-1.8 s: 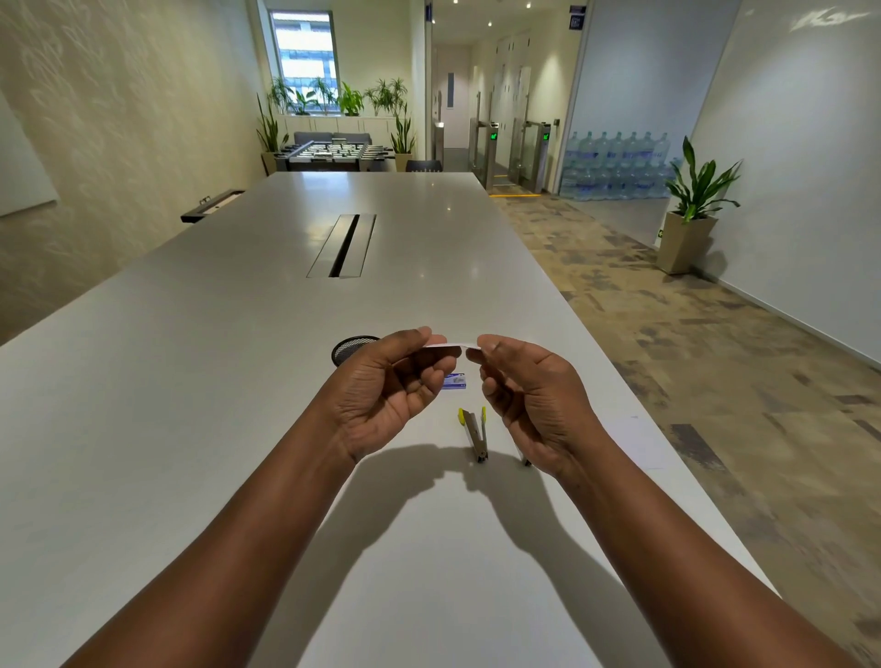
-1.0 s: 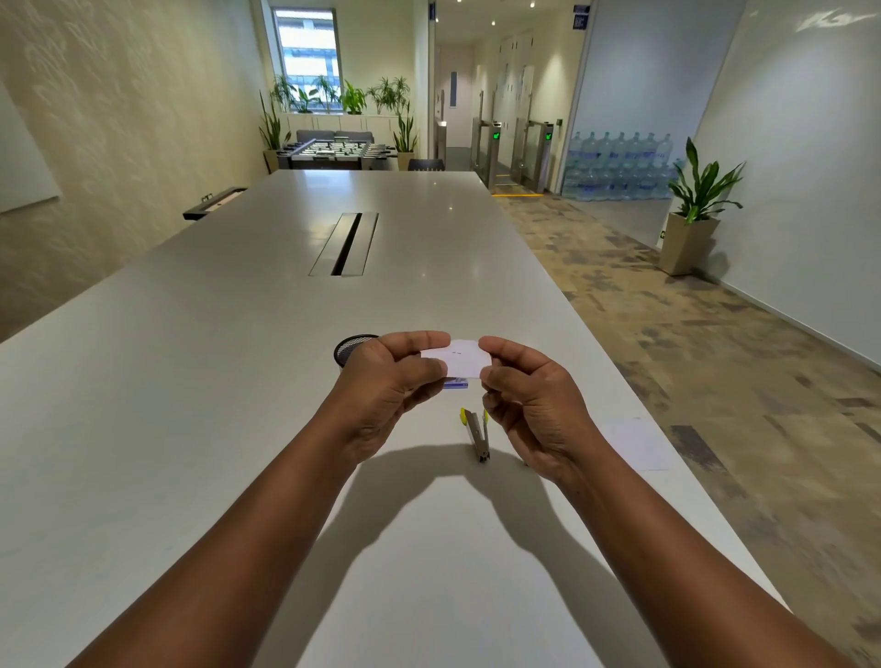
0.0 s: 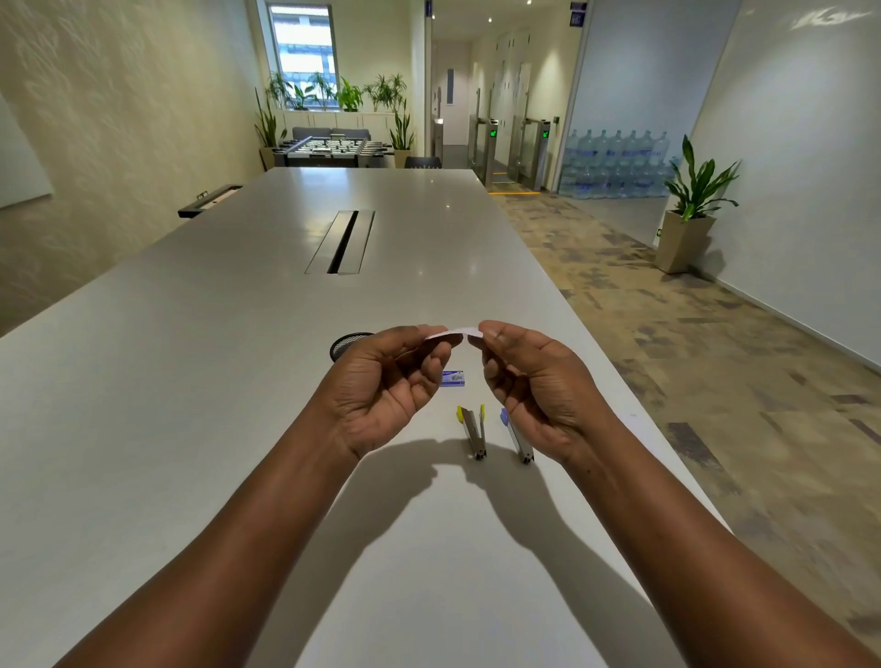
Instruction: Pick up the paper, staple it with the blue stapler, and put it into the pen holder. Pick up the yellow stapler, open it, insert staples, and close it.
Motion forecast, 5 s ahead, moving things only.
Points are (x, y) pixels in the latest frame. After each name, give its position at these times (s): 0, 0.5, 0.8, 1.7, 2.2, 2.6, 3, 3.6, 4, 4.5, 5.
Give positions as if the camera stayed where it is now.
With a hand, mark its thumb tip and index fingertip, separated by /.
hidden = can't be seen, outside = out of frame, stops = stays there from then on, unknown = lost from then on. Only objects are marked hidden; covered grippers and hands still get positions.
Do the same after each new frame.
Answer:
small pale paper slip: (458, 333) (456, 336) (458, 335) (464, 345) (458, 346) (438, 367) (413, 360) (350, 349) hidden hidden hidden
left hand: (431, 341)/(446, 338) (431, 344)/(442, 338) (433, 348)/(441, 332) (458, 353)/(448, 338) (454, 359)/(448, 333) (414, 385)/(415, 352) (341, 409)/(351, 388) (314, 416)/(316, 422) (316, 419)/(319, 423) (380, 437)/(381, 446) (483, 470)/(465, 397)
right hand: (485, 337)/(482, 332) (482, 347)/(477, 338) (478, 349)/(475, 324) (482, 358)/(478, 331) (480, 355)/(478, 331) (464, 378)/(470, 357) (443, 360)/(431, 347) (377, 347)/(368, 353) (412, 364)/(397, 345) (509, 414)/(502, 400) (520, 469)/(514, 454)

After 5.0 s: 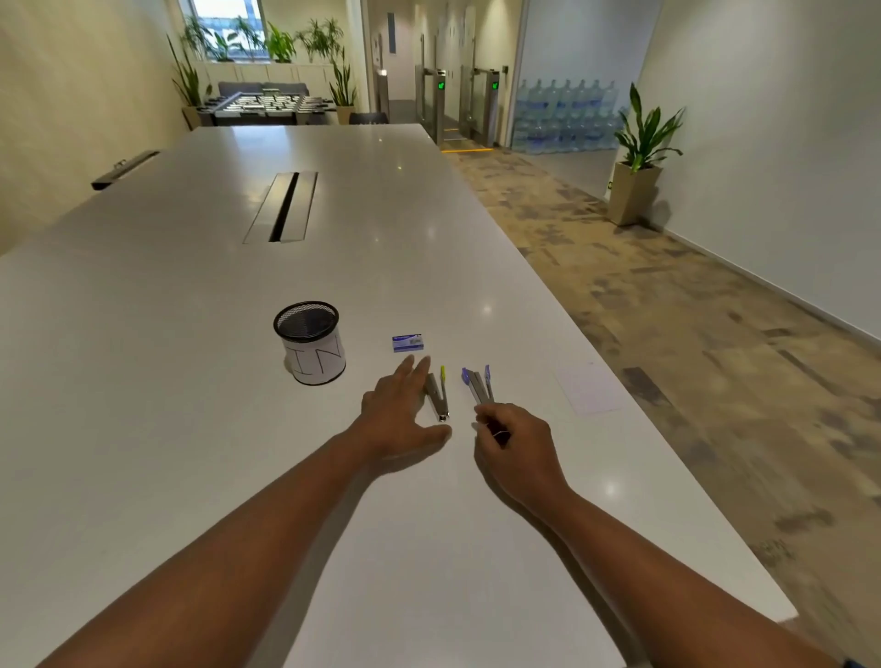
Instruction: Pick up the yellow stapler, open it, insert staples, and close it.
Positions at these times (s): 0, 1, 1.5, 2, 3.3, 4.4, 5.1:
yellow stapler: (438, 394) (443, 387) (435, 396) (436, 405) (426, 417) (428, 430) (429, 431)
left hand: (447, 431)/(424, 360) (455, 447)/(426, 338) (421, 375)/(422, 416) (402, 377)/(420, 394) (402, 380)/(414, 378) (403, 382)/(417, 373) (414, 379)/(416, 373)
right hand: (483, 427)/(476, 412) (447, 387)/(435, 385) (432, 381)/(437, 401) (454, 380)/(454, 396) (427, 428)/(443, 435) (432, 427)/(419, 392) (424, 425)/(417, 388)

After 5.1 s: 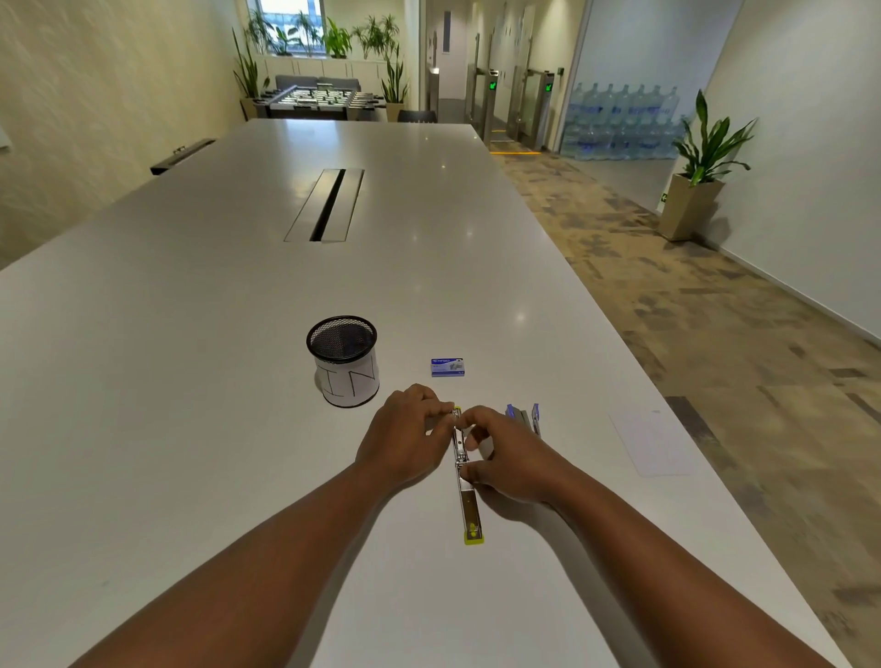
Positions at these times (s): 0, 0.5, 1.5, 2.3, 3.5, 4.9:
left hand: (452, 414)/(455, 405) (458, 414)/(455, 404) (442, 412)/(446, 390) (454, 369)/(454, 363) stops
right hand: (461, 470)/(456, 425) (462, 470)/(457, 429) (471, 453)/(466, 408) (462, 380)/(460, 356) (469, 360)/(481, 370) (466, 364)/(473, 358)

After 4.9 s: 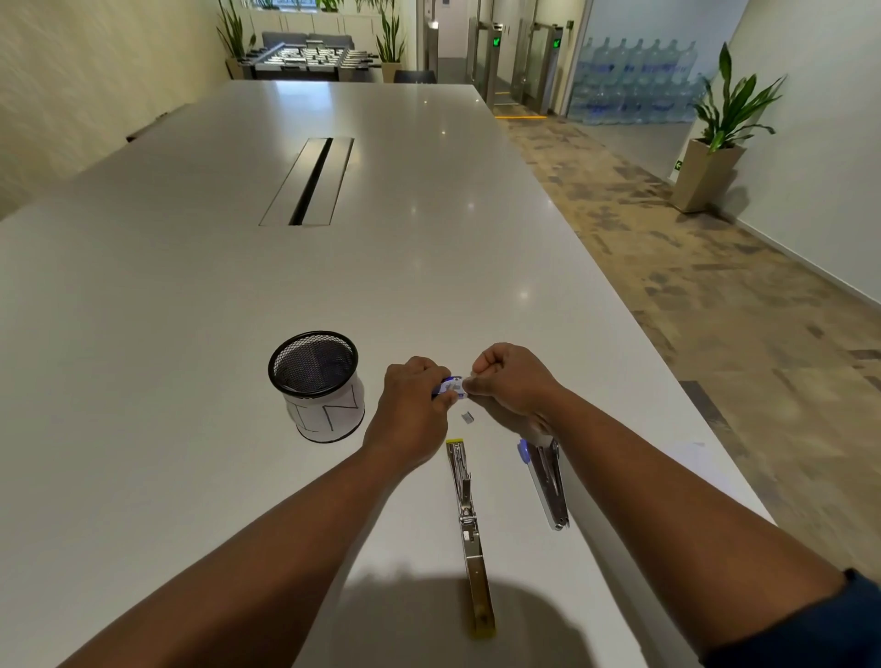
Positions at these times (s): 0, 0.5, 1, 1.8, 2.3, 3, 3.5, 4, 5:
small strip of staples: (468, 417) (468, 417) (470, 418) (473, 420) (458, 446) (458, 466) hidden hidden hidden
left hand: (450, 390)/(453, 382) (452, 387)/(454, 383) (448, 389)/(449, 383) (463, 428)/(479, 406) (458, 443)/(452, 450) (454, 465)/(460, 468) (454, 464)/(462, 464) (449, 475)/(455, 475) (446, 447)/(446, 451)
right hand: (469, 384)/(477, 375) (470, 386)/(475, 378) (466, 420)/(481, 416) (474, 424)/(476, 439) (464, 502)/(472, 471) (456, 506)/(463, 502) (458, 507)/(463, 501) (458, 507)/(463, 500) (458, 505)/(464, 465)

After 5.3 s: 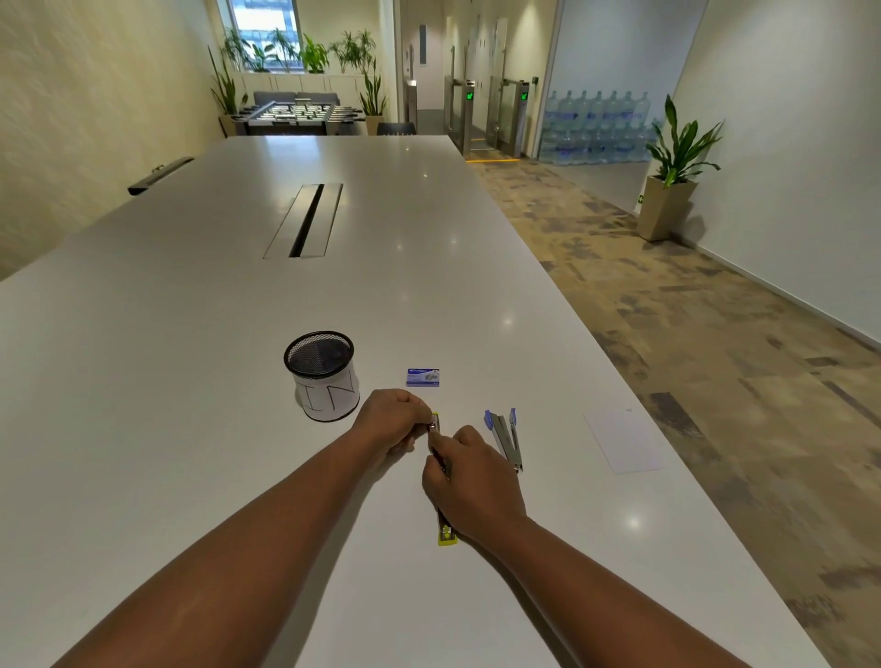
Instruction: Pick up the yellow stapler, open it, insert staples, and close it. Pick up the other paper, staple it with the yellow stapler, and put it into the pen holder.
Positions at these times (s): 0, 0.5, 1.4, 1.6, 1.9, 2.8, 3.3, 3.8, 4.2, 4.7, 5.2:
small pale paper slip: (625, 439) (625, 439) (625, 439) (625, 439) (625, 439) (625, 439) (625, 439) (625, 439) (630, 436) (636, 432) (616, 421)
yellow stapler: (440, 475) (443, 471) (421, 457) (425, 460) (425, 448) (430, 485) (429, 483) (495, 452) (633, 441) (697, 458) (703, 442)
left hand: (426, 422)/(427, 425) (411, 424)/(421, 427) (395, 422)/(387, 406) (400, 422)/(394, 407) (423, 438)/(420, 423) (417, 428)/(417, 464) (419, 426)/(421, 460) (432, 417)/(433, 451) (576, 441)/(568, 429) (642, 460)/(611, 391) (615, 431)/(597, 386)
right hand: (436, 455)/(437, 455) (437, 471)/(441, 420) (448, 499)/(439, 466) (445, 483)/(448, 460) (432, 467)/(427, 443) (422, 485)/(442, 504) (420, 491)/(436, 496) (485, 461)/(492, 449) (619, 455)/(634, 452) (672, 473)/(689, 468) (661, 439)/(677, 449)

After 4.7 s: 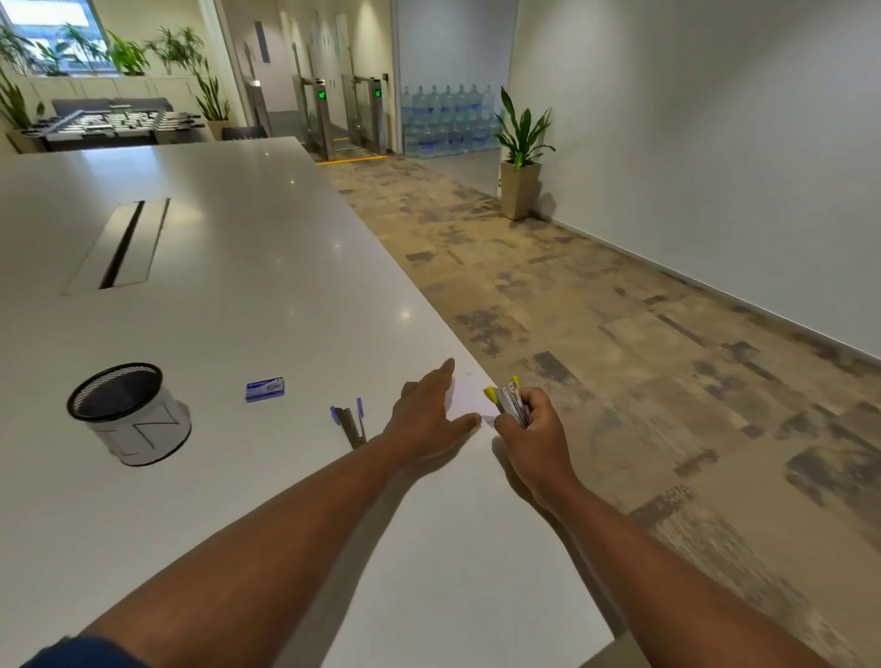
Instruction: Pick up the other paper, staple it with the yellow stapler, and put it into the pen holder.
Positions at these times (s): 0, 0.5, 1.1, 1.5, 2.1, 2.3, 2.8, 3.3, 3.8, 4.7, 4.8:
small pale paper slip: (471, 393) (445, 387) (297, 402) (254, 402) (228, 414) (231, 399) (218, 379) (239, 399) (237, 407) (237, 415) (241, 420)
yellow stapler: (509, 402) (504, 388) (367, 366) (331, 367) (306, 370) (311, 361) (314, 363) (323, 361) (322, 362) (310, 369) (302, 372)
left hand: (477, 417)/(446, 361) (444, 397)/(426, 359) (299, 428)/(290, 368) (232, 411)/(221, 383) (206, 410)/(202, 395) (190, 404)/(188, 384) (207, 386)/(206, 392) (212, 398)/(221, 386) (220, 400)/(223, 385) (231, 420)/(226, 388) (233, 424)/(233, 391)
right hand: (497, 421)/(509, 413) (478, 394)/(491, 399) (322, 378)/(324, 367) (283, 388)/(293, 371) (268, 403)/(283, 388) (275, 390)/(287, 378) (260, 373)/(270, 376) (280, 401)/(292, 391) (293, 397)/(268, 379) (266, 398)/(268, 392) (263, 401)/(260, 393)

